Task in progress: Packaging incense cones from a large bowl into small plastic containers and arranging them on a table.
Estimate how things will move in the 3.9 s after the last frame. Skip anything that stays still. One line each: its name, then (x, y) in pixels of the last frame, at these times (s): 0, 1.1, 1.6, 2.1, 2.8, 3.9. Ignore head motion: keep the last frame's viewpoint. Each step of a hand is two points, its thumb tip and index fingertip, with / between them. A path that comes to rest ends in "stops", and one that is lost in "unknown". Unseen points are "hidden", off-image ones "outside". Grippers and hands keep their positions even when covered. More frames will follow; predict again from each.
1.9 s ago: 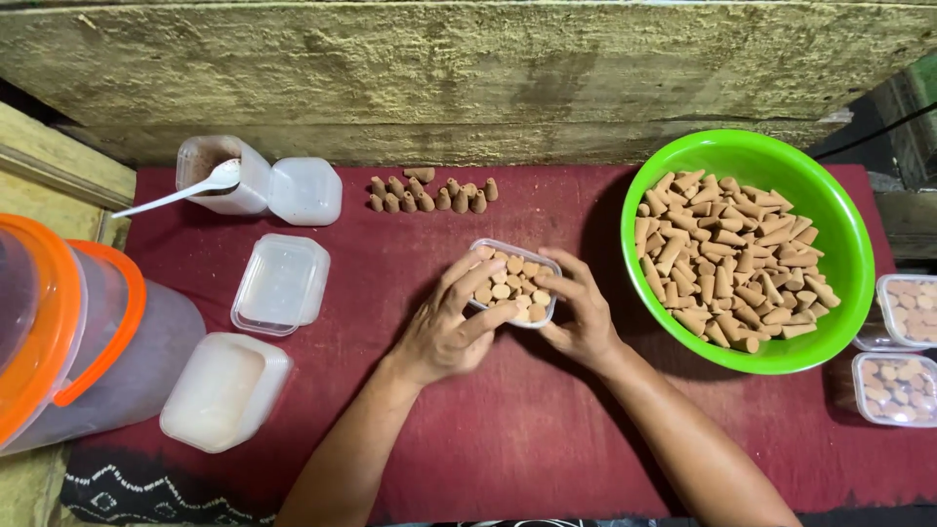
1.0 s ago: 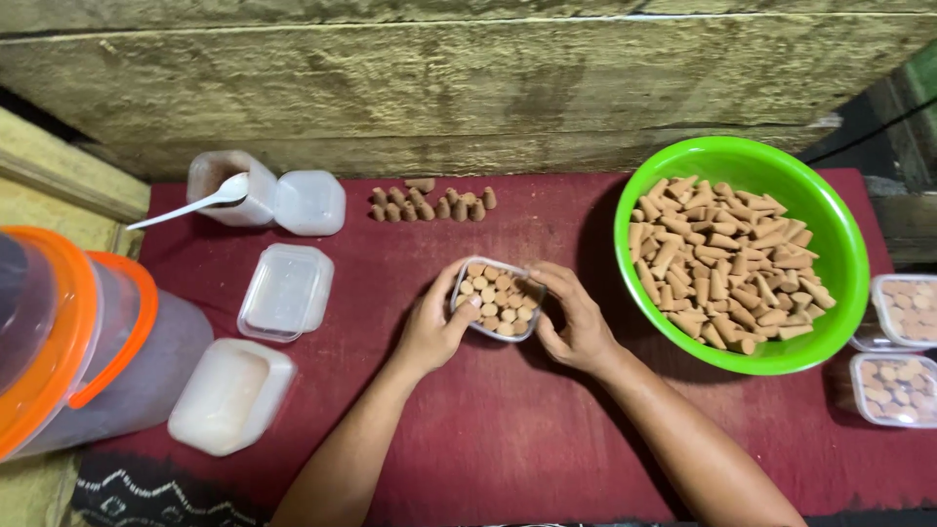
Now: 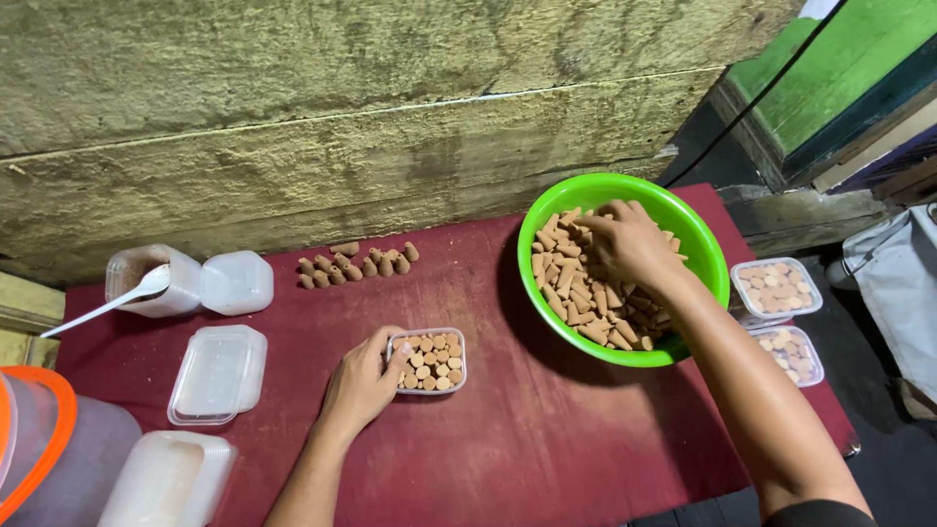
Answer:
tan incense cone: hidden hidden (579, 210) (481, 324) hidden hidden
left hand: (405, 348)/(407, 338) (407, 350)/(401, 340) (406, 351)/(402, 342) (407, 367)/(402, 328) (411, 372)/(405, 328) (406, 364)/(404, 342)
right hand: (596, 240)/(582, 226) (575, 234)/(569, 210) (600, 214)/(587, 194) (489, 313)/(483, 304) (424, 366)/(430, 365) (430, 361)/(419, 315)

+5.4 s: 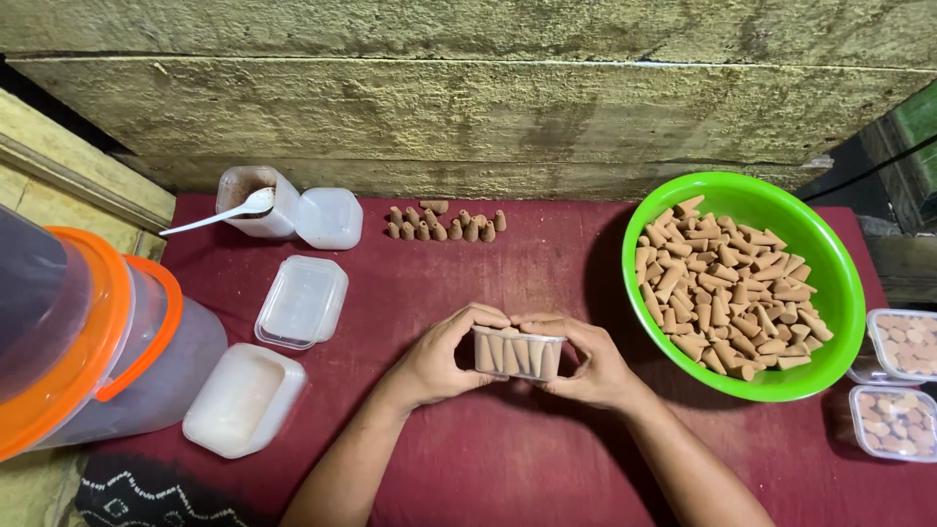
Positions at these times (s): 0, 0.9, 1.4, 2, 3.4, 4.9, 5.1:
small clear plastic container filled with incense cones: (517, 353) (527, 315) (521, 327) (532, 290) (519, 313) (519, 331) (523, 329)
left hand: (496, 379)/(505, 326) (493, 366)/(498, 275) (512, 341)/(508, 286) (505, 339)/(502, 232) (508, 296)/(502, 243) (526, 370)/(512, 302) (530, 377)/(515, 302)
right hand: (524, 381)/(522, 326) (546, 331)/(551, 275) (515, 342)/(525, 287) (579, 298)/(580, 216) (529, 388)/(561, 292) (522, 374)/(546, 290) (543, 367)/(563, 274)

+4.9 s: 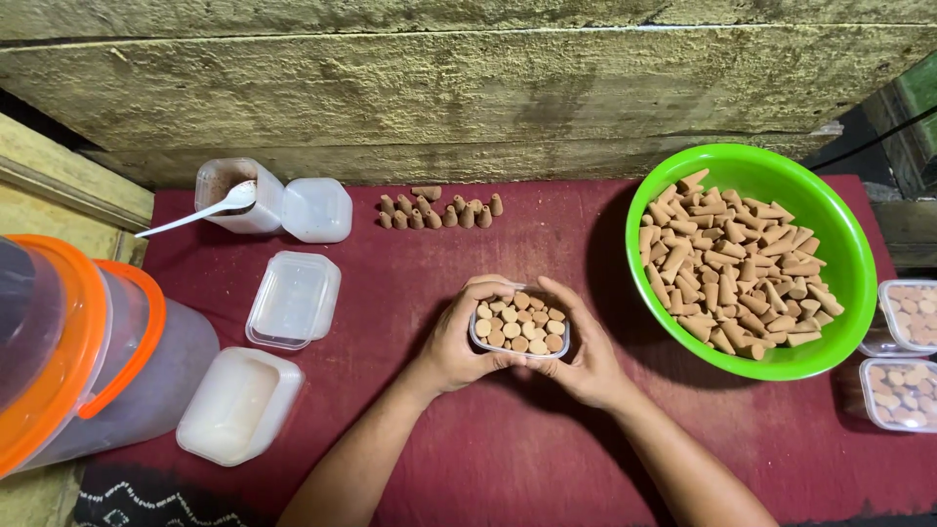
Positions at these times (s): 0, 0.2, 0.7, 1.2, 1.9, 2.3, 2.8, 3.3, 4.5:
small clear plastic container filled with incense cones: (520, 324) (524, 321) (518, 315) (517, 318) (519, 319) (529, 328) (508, 315) (511, 326) (429, 386)
left hand: (529, 364)/(511, 293) (534, 370)/(515, 294) (514, 338)/(495, 252) (526, 338)/(508, 281) (508, 313)/(507, 279) (497, 308)/(517, 286) (470, 291)/(490, 287) (506, 369)/(511, 283) (429, 431)/(420, 349)
right hand: (525, 367)/(546, 278) (546, 359)/(563, 260) (522, 339)/(536, 267) (521, 333)/(534, 268) (541, 308)/(530, 272) (525, 309)/(534, 290) (518, 353)/(536, 277) (524, 364)/(532, 276) (533, 280)/(531, 242)

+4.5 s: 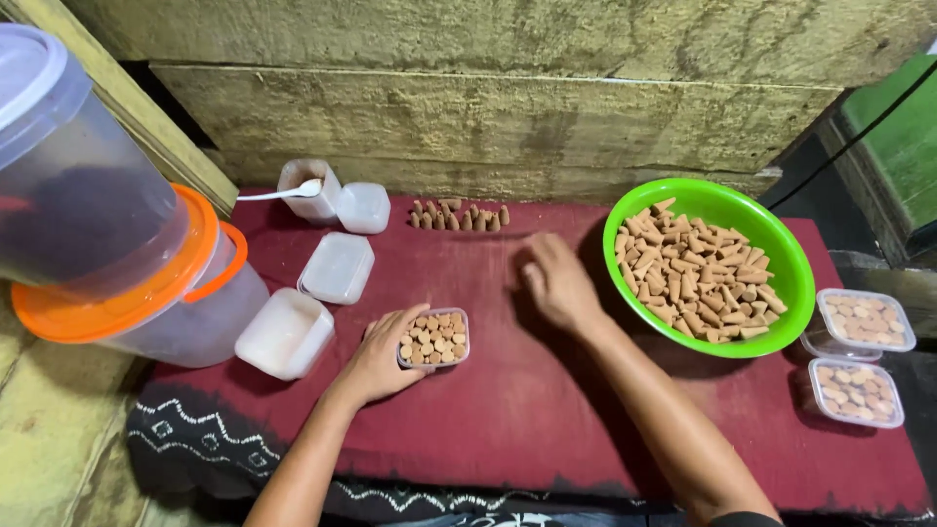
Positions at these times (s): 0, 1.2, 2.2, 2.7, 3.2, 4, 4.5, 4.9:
small clear plastic container filled with incense cones: (433, 338) (538, 328) (531, 309) (492, 289) (497, 290) stops
clear rectangular plastic lid: (334, 268) (334, 268) (334, 268) (334, 268) (334, 268) (329, 266) (384, 244) (458, 260)
left hand: (429, 378)/(429, 306) (475, 331)/(492, 276) (467, 339)/(469, 298) (481, 323)/(493, 273) (476, 320)/(484, 270) (372, 358)/(371, 367) (357, 343)/(367, 347) (408, 252)/(414, 216)
right hand: (526, 267)/(525, 237) (551, 366)/(539, 287) (545, 346)/(542, 274) (512, 325)/(491, 284) (520, 323)/(498, 269) (345, 287)/(344, 286) (403, 284)/(405, 276) (486, 280)/(484, 288)

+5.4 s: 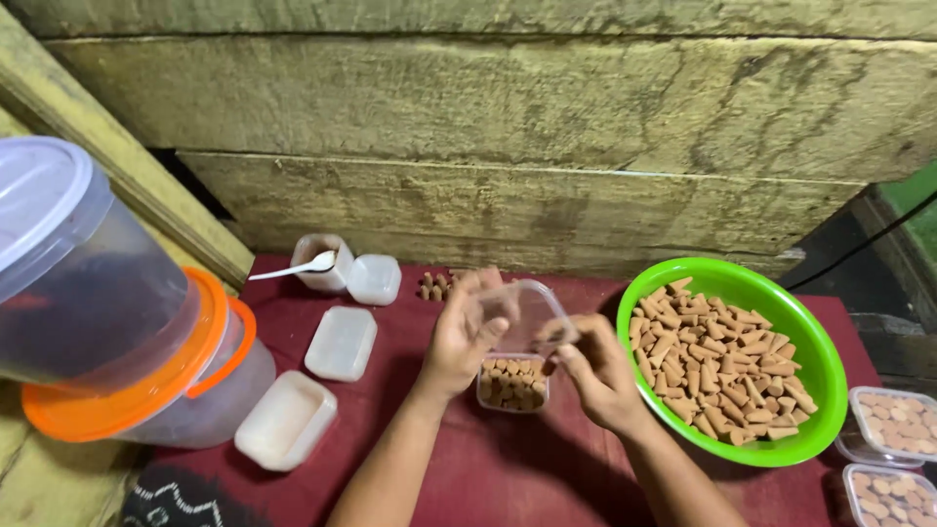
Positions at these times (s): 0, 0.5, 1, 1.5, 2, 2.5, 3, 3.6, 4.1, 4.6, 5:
clear rectangular plastic lid: (521, 318) (500, 350) (511, 340) (505, 346) (517, 342) (512, 345) (517, 335) (510, 336) (516, 348) (504, 341) (511, 341)
left hand: (509, 319)/(499, 282) (477, 324)/(477, 345) (487, 337)/(487, 302) (478, 330)/(488, 312) (485, 333)/(490, 341) (481, 333)/(485, 315) (492, 338)/(482, 309) (486, 333)/(477, 338) (492, 342)/(489, 340) (487, 340)/(477, 340) (496, 353)/(492, 326)
right hand: (564, 345)/(559, 341) (528, 338)/(516, 330) (536, 333)/(534, 297) (507, 389)/(509, 310) (550, 324)/(544, 330) (541, 329)/(534, 317) (531, 335)/(535, 326) (525, 345)/(537, 345) (533, 339)/(537, 331) (541, 332)/(558, 329) (538, 335)/(536, 328)

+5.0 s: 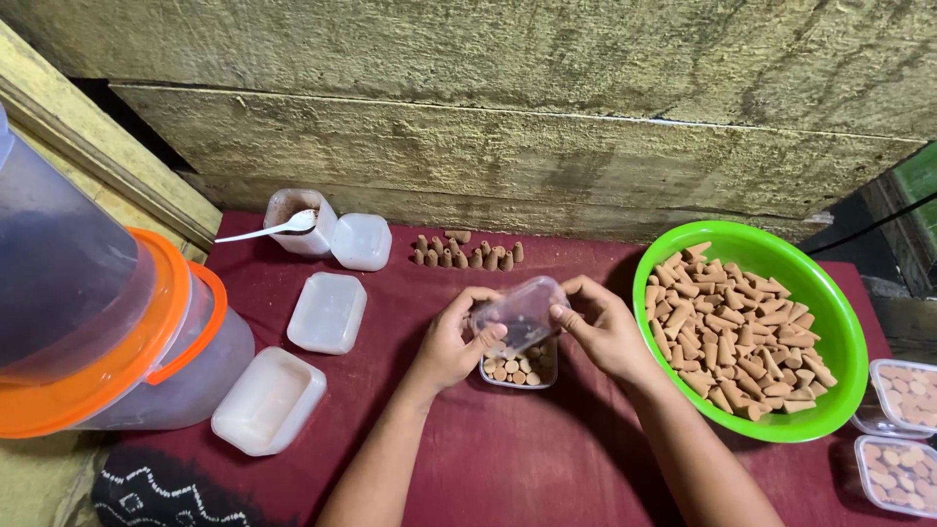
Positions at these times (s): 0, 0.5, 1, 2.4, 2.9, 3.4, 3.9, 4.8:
clear rectangular plastic lid: (520, 313) (520, 304) (517, 311) (521, 307) (512, 317) (518, 320) (518, 334) hidden
left hand: (506, 329)/(500, 298) (488, 305)/(479, 304) (482, 307)/(475, 307) (491, 315)/(491, 312) (489, 312)/(485, 301) (497, 315)/(485, 312) (493, 313)/(499, 304) (388, 284)/(466, 245)
right hand: (550, 307)/(548, 299) (556, 302)/(562, 293) (573, 295)/(580, 278) (544, 311)/(540, 287) (535, 318)/(533, 311) (541, 322)/(557, 322) (540, 318)/(553, 253) (693, 411)/(648, 433)

